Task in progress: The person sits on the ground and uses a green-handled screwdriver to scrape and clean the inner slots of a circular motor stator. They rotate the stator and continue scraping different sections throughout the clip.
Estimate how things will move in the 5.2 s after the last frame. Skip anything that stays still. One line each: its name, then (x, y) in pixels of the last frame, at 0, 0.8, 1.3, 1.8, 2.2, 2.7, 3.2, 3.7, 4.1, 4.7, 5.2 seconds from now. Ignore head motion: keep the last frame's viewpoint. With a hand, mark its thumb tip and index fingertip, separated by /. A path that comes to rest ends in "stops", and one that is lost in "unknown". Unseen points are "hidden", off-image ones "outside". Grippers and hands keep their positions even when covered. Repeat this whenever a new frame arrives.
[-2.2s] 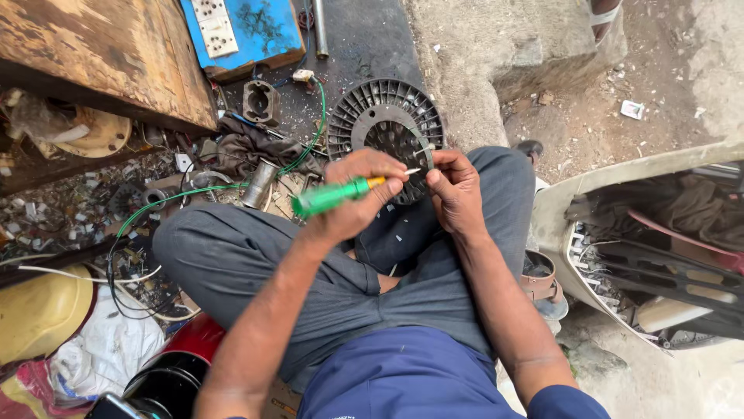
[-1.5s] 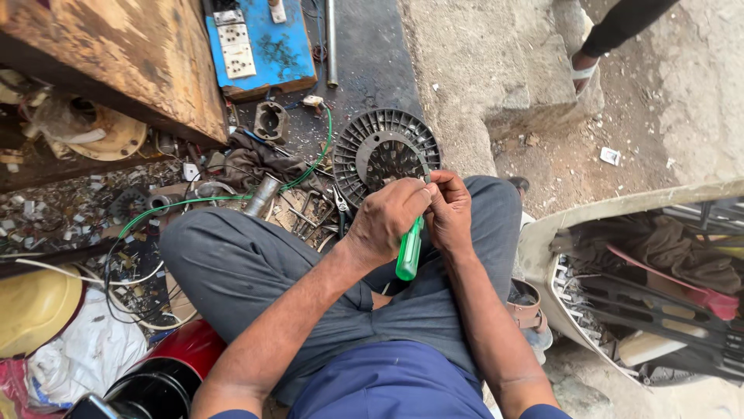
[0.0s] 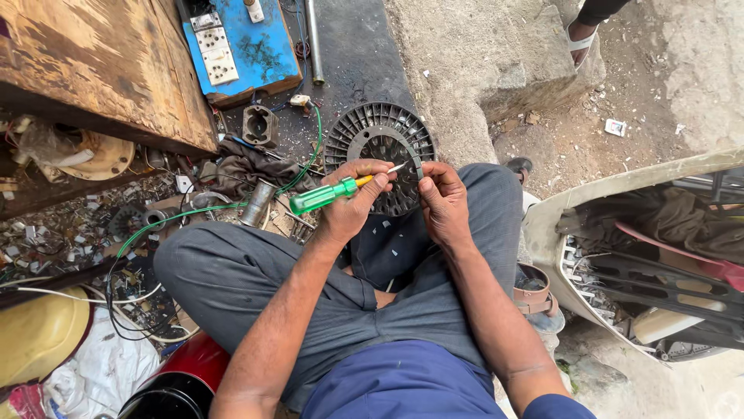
green-handled screwdriver: (348, 187) (347, 180) (358, 186) (328, 144) (351, 175) (333, 168) (377, 193) (335, 166) (366, 170) (352, 176) (389, 205)
circular slotted motor stator: (387, 173) (389, 170) (391, 170) (393, 170) (398, 169) (393, 166) (397, 159) (399, 164) (398, 160) (402, 174) (403, 170)
left hand: (382, 175)/(385, 168) (386, 170)/(391, 167) (396, 175)/(393, 167) (364, 141)/(371, 141) (388, 172)/(389, 165) (372, 162)/(374, 157) (415, 178)/(410, 171) (376, 162)/(377, 155) (406, 167)/(404, 161) (395, 172)/(391, 165) (416, 181)/(412, 177)
right hand: (423, 177)/(422, 163) (424, 175)/(421, 162) (425, 177)/(421, 150) (428, 171)/(423, 145) (409, 196)/(419, 163) (406, 201)/(410, 167) (397, 200)/(403, 171) (417, 186)/(421, 160) (416, 186)/(423, 150) (426, 183)/(424, 160) (429, 189)/(425, 158)

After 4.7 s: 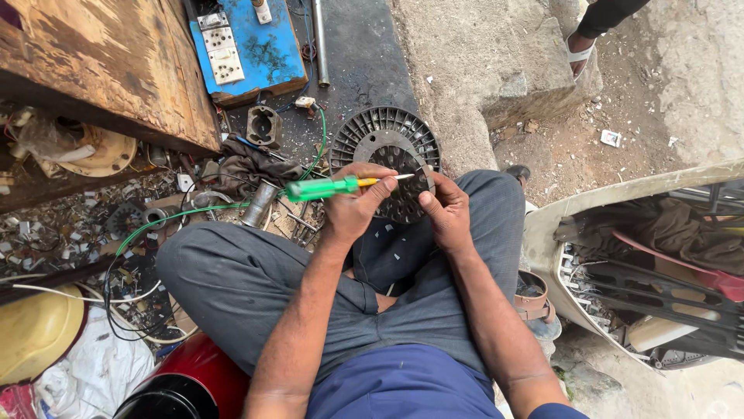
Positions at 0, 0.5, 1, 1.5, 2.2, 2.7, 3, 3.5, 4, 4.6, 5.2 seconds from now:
green-handled screwdriver: (350, 184) (386, 213) (346, 185) (348, 189) (354, 193) (360, 189) (350, 187) (327, 178) (369, 206) (364, 206) (364, 188)
circular slotted motor stator: (399, 183) (400, 179) (394, 164) (399, 175) stops
left hand: (392, 181)/(389, 174) (413, 190)/(409, 186) (388, 182)/(385, 175) (392, 188)/(392, 181) (398, 185)/(395, 178) (402, 182)/(399, 174) (395, 181)/(392, 174) (368, 163)/(366, 156) (386, 176)/(387, 169) (409, 195)/(409, 189) (410, 186)/(412, 181)
right hand: (422, 192)/(421, 169) (425, 198)/(422, 167) (409, 200)/(418, 165) (419, 203)/(425, 174) (420, 201)/(429, 178) (418, 199)/(434, 163) (419, 200)/(433, 156) (408, 207)/(418, 168) (421, 199)/(419, 175) (422, 199)/(431, 180) (424, 201)/(426, 174)

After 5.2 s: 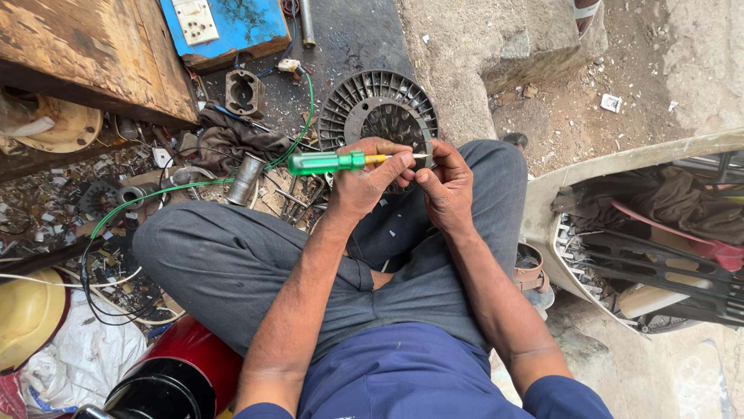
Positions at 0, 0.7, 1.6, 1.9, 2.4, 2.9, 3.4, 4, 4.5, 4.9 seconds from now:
green-handled screwdriver: (357, 161) (349, 161) (363, 177) (377, 191) (359, 165) (366, 185) (411, 181) (341, 164) stops
left hand: (407, 157)/(408, 152) (397, 153)/(398, 151) (407, 163)/(402, 154) (416, 171)/(409, 160) (409, 156)/(406, 150) (409, 167)/(403, 158) (426, 164)/(422, 161) (388, 160)/(387, 154) stops
right hand: (421, 173)/(424, 144) (419, 173)/(433, 157) (418, 172)/(423, 142) (418, 174)/(421, 144) (417, 171)/(423, 148) (413, 175)/(423, 146) (417, 164)/(425, 141) (408, 176)/(419, 146) stops

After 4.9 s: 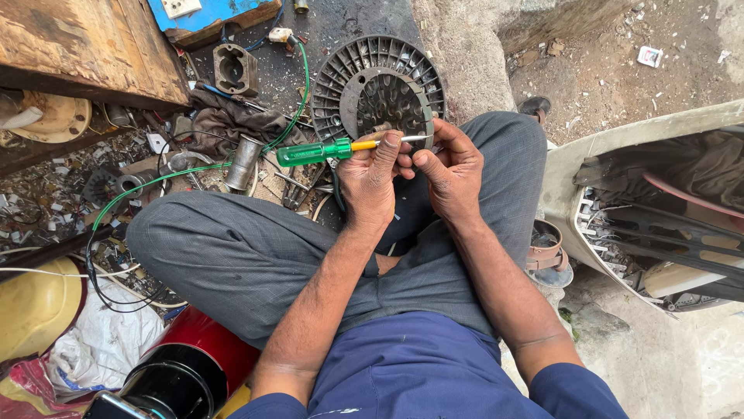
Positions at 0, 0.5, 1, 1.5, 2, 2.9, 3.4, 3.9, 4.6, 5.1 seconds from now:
green-handled screwdriver: (346, 148) (347, 143) (354, 146) (347, 143) (355, 143) (359, 137) (353, 144) stops
left hand: (392, 139)/(398, 134) (394, 133)/(399, 130) (406, 136)/(408, 136) (394, 134)/(397, 132) (415, 128)/(414, 135) (419, 128)/(422, 135) (413, 131)/(414, 136) (414, 134)/(416, 135) (413, 135)/(414, 135) (408, 136)/(412, 137)

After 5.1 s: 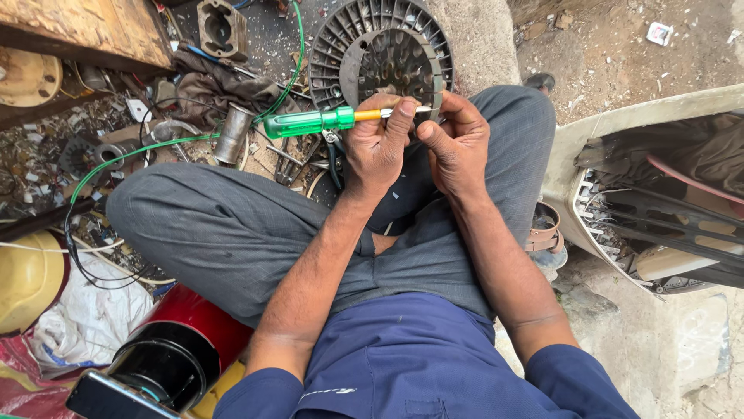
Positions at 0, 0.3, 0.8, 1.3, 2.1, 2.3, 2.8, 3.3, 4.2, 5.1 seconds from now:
green-handled screwdriver: (346, 118) (337, 132) (360, 163) (365, 162) (397, 148) (359, 123) (339, 126) (342, 127) (330, 118) (392, 140)
left hand: (407, 107)/(412, 109) (397, 109)/(403, 105) (415, 122)/(408, 110) (418, 122)/(409, 109) (430, 115)/(421, 106) (418, 107)/(412, 99) (405, 113)/(402, 104) (407, 120)/(405, 107) (400, 114)/(395, 105) (421, 114)/(417, 107)

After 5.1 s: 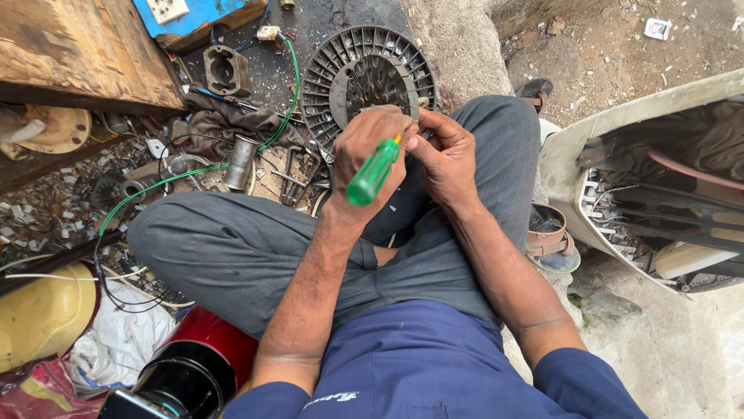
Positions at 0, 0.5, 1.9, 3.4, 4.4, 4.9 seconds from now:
green-handled screwdriver: (384, 157) (289, 143) (349, 129) (350, 157) (341, 149) (343, 149)
circular slotted motor stator: (381, 102) (383, 113) (399, 119) stops
left hand: (409, 131)/(404, 124) (349, 119)/(345, 111) (401, 110)/(393, 102) (390, 126)/(386, 116) stops
right hand: (409, 141)/(411, 113) (412, 144)/(420, 126) (436, 110)/(431, 89) (430, 115)/(423, 103) (433, 114)/(428, 85) (433, 116)/(426, 86)

